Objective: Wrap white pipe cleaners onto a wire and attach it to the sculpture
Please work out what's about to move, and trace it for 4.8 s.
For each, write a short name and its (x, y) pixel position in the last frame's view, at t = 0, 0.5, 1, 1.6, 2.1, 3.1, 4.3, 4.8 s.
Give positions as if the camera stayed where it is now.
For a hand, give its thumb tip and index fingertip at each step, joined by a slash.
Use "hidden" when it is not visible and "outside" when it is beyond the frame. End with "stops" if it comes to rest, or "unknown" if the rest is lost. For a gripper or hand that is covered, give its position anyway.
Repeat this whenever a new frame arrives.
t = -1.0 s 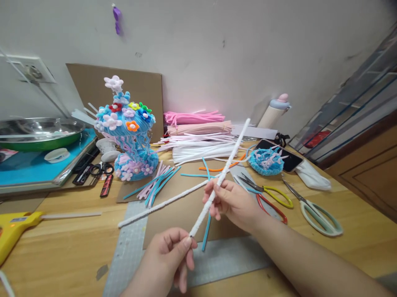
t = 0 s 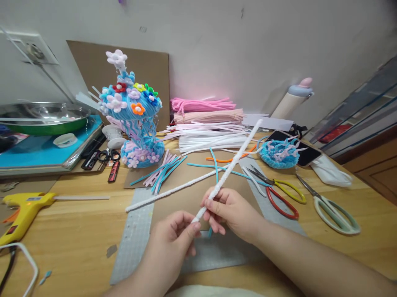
wire wrapped in white pipe cleaners: (226, 174) (230, 174) (222, 177) (221, 209) (214, 215) (208, 220) stops
left hand: (204, 221)/(200, 229) (204, 223)/(200, 240) (197, 220)/(194, 237) (187, 220)/(190, 217) (183, 224)/(186, 230) (185, 223)/(194, 220) (189, 224)/(191, 225) (186, 222)/(190, 220)
right hand: (202, 202)/(204, 206) (202, 207)/(203, 213) (222, 191)/(223, 194) (217, 210)/(213, 214) (219, 217)/(211, 222) (209, 220)/(215, 233) (215, 224)/(217, 237) (209, 218)/(214, 231)

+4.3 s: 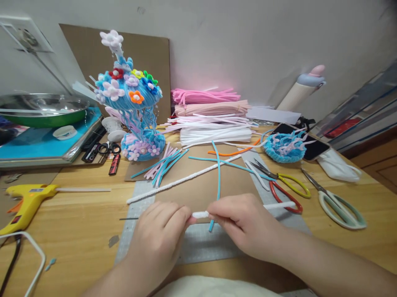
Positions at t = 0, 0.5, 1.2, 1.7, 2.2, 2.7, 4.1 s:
wire wrapped in white pipe cleaners: (208, 214) (209, 211) (209, 204) (209, 208) (210, 192) (211, 200) (261, 168)
left hand: (190, 217)/(192, 218) (187, 214)/(190, 212) (180, 208)/(185, 207) (187, 212)/(190, 210) (174, 200)/(178, 182) (175, 201)/(183, 198) (199, 224)/(191, 233)
right hand: (216, 217)/(218, 229) (210, 211)/(215, 224) (213, 205)/(218, 216) (213, 208)/(219, 220) (219, 195)/(222, 206) (219, 203)/(222, 213) (248, 181)/(236, 183)

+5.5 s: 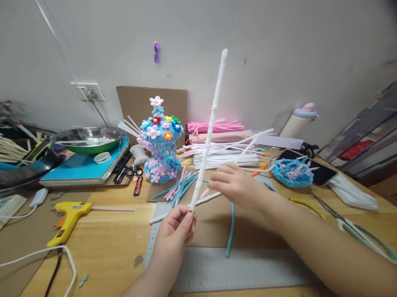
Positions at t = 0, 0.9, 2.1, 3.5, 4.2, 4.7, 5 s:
wire wrapped in white pipe cleaners: (210, 132) (249, 180) (256, 188) (310, 181) (308, 215) (278, 195) (274, 207)
white pipe cleaner: (249, 147) (246, 199) (254, 191) (256, 193) (244, 218) (299, 231) (277, 210)
left hand: (196, 212)/(194, 218) (203, 223)/(205, 232) (213, 226)/(212, 235) (227, 252)/(222, 265) (217, 245)/(220, 256) (209, 237)/(210, 249) (207, 241)/(209, 253)
right hand: (215, 185)/(212, 188) (220, 220)/(213, 222) (219, 223)/(217, 229) (233, 227)/(230, 234) (230, 239)/(215, 237) (229, 251)/(231, 254) (226, 240)/(232, 251)

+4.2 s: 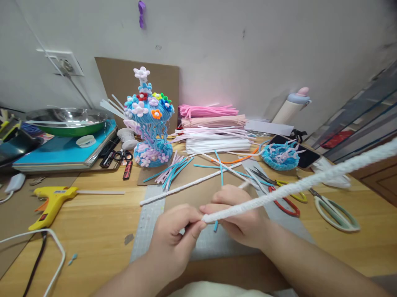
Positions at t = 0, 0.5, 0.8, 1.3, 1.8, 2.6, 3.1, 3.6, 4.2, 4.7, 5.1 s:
wire wrapped in white pipe cleaners: (292, 188) (265, 172) (260, 183) (309, 201) (305, 178) (273, 193) (288, 212) (274, 194) (251, 197) (307, 186) (288, 185)
white pipe cleaner: (231, 195) (281, 204) (262, 186) (209, 186) (204, 190) (272, 208) (229, 186) (217, 187) (190, 204) (228, 189) (213, 197)
left hand: (203, 220)/(206, 230) (196, 214)/(197, 225) (195, 218)/(196, 229) (199, 226)/(206, 231) (204, 221)/(203, 233) (197, 220)/(201, 231) (201, 232)/(210, 232) (197, 223)/(205, 224) (211, 207)/(209, 209) (227, 198)/(232, 191) (222, 196)/(222, 202)
right hand: (216, 214)/(201, 213) (215, 225)/(217, 228) (212, 216)/(218, 225) (207, 209)/(213, 218) (221, 212)/(209, 194) (218, 239)/(219, 243) (211, 213)/(219, 224) (210, 202)/(212, 207) (225, 205)/(215, 210) (239, 179)/(230, 179) (239, 212)/(233, 221)

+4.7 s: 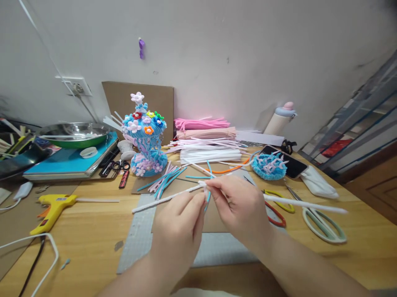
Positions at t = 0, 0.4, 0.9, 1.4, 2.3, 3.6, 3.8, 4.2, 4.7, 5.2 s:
wire wrapped in white pipe cleaners: (265, 196) (248, 195) (274, 199) (262, 203) (237, 201) (258, 201) (246, 196) (253, 201) (227, 207) (253, 202)
white pipe cleaner: (203, 198) (188, 205) (140, 213) (177, 224) (181, 219) (187, 221) (167, 207) (194, 220) (179, 204) (169, 214)
left hand: (202, 206)/(208, 200) (195, 204)/(196, 209) (196, 222)/(196, 232) (204, 220)/(203, 236) (205, 216)/(203, 232) (205, 221)/(203, 236) (190, 210)/(189, 215) (202, 219)/(197, 235) (197, 201)/(192, 218) (193, 216)/(198, 215)
right hand: (212, 189)/(205, 189) (206, 218)/(202, 226) (209, 208)/(201, 211) (213, 207)/(203, 206) (211, 206)/(204, 205) (212, 203)/(203, 199) (209, 214)/(197, 214) (212, 206)/(200, 198) (209, 213)/(199, 214) (207, 205)/(205, 205)

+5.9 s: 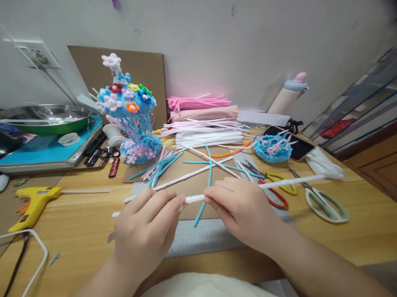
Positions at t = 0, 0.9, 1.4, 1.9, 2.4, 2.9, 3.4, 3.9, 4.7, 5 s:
wire wrapped in white pipe cleaners: (248, 189) (252, 190) (246, 206) (261, 196) (234, 198) (250, 190) (263, 191) (273, 194) (269, 194) (248, 195)
white pipe cleaner: (152, 208) (167, 206) (177, 217) (160, 216) (183, 211) (173, 195) (168, 204) (199, 209) (184, 196) (202, 207)
left hand: (178, 205)/(186, 201) (184, 205)/(187, 208) (189, 210)/(188, 220) (178, 217)/(192, 210) (197, 204)/(199, 215) (180, 197)/(187, 196) (186, 209)/(191, 211) (198, 214)/(197, 229) (179, 195)/(185, 198) (205, 213)/(197, 236)
right hand: (206, 198)/(205, 202) (207, 205)/(203, 208) (196, 210)/(189, 214) (202, 201)/(195, 204) (203, 206)/(198, 208) (204, 208)/(196, 211) (204, 202)/(196, 201) (209, 197)/(200, 195) (209, 206)/(195, 205) (212, 201)/(197, 195)

